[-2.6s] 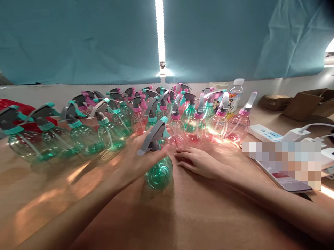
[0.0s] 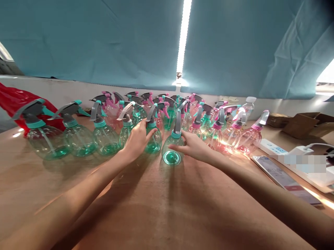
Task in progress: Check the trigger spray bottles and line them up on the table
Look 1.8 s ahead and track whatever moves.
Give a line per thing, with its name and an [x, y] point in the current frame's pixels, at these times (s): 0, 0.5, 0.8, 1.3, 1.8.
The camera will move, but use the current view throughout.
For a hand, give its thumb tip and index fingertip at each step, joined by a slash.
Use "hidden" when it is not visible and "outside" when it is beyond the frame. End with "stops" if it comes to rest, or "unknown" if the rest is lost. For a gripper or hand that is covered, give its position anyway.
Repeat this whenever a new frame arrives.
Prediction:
green spray bottle with grey trigger: [173, 144] [184, 155] [200, 168] [226, 178] [214, 166]
left hand: [156, 129]/[150, 121] [156, 148]/[152, 137] [194, 165]/[186, 146] [241, 155]/[233, 147] [216, 148]/[221, 138]
right hand: [168, 146]/[173, 138] [178, 162]/[182, 148] [192, 176]/[198, 161] [215, 205]/[206, 159] [224, 183]/[214, 167]

